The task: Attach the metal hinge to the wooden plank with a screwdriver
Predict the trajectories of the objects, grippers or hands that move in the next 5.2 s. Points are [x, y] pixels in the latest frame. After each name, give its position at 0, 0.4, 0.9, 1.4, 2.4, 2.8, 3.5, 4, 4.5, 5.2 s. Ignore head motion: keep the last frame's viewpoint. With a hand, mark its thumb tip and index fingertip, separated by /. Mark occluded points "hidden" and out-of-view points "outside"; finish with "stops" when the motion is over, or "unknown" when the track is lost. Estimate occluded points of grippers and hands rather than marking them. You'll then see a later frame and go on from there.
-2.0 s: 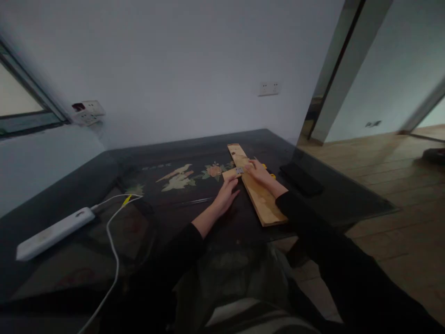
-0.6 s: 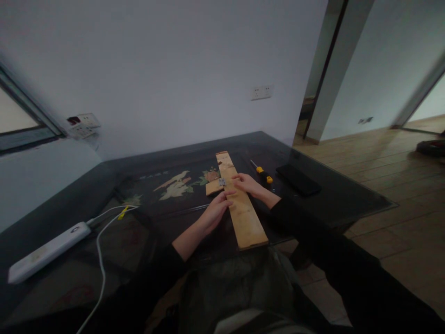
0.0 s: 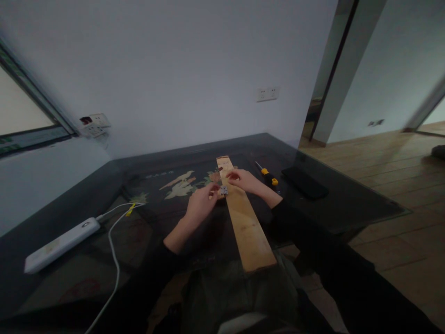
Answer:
left hand: [219, 193]/[221, 189] [220, 190]/[222, 183] [225, 199]/[224, 187] [225, 200]/[224, 188] [224, 200]/[223, 186] [225, 200]/[224, 186] [224, 195]/[224, 186] [226, 199]/[224, 187] stops
right hand: [229, 182]/[225, 179] [227, 192]/[226, 190] stops

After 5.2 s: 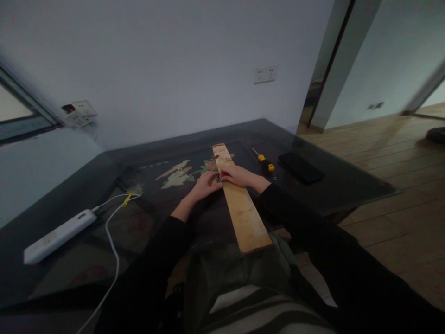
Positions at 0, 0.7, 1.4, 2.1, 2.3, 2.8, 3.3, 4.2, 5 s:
right hand: [222, 178]/[222, 179] [223, 178]/[222, 178] [223, 176]/[223, 176] [231, 171]/[229, 172] [231, 171]/[230, 172] [231, 166]/[229, 166] [225, 166]/[227, 167] [227, 167]/[226, 167] [226, 168]/[222, 168]

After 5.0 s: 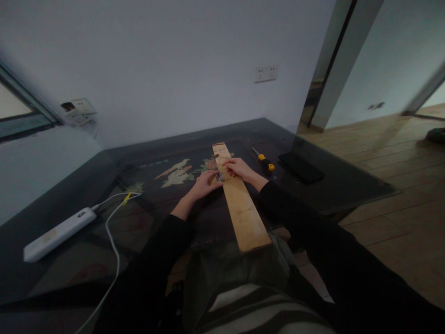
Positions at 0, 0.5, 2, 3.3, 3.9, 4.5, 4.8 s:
left hand: [222, 184]/[220, 173] [222, 184]/[219, 172] [222, 182]/[220, 170] [221, 180]/[217, 163] stops
right hand: [226, 167]/[222, 167] [221, 173]/[220, 173] [226, 164]/[227, 165] [215, 170]/[221, 173] [217, 172]/[218, 174] stops

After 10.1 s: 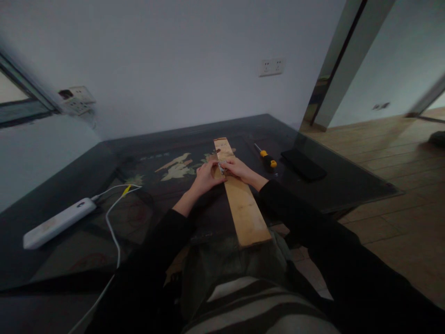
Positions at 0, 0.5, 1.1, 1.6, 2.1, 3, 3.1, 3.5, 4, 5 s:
small wooden block: [216, 172] [210, 173] [166, 183] [160, 185] stops
left hand: [225, 180]/[220, 165] [216, 177]/[211, 166] [175, 180]/[167, 177] [221, 162]/[222, 165] [219, 164]/[220, 163] [218, 162]/[218, 162] [218, 162]/[217, 161] [213, 161]/[213, 162] [222, 167]/[219, 166] [223, 170]/[222, 171]

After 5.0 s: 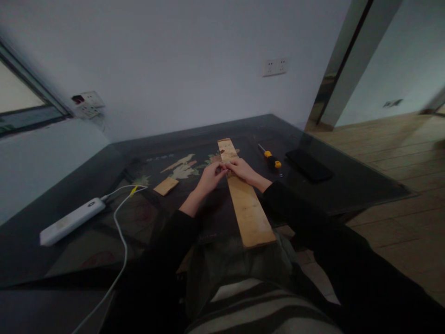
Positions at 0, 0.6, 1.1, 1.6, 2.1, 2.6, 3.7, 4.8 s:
left hand: [226, 171]/[225, 172] [226, 172]/[225, 173] [225, 173]/[225, 175] [226, 174]/[225, 176] [224, 171]/[223, 171] [223, 170]/[223, 170] [219, 160]/[216, 163] [220, 160]/[217, 163]

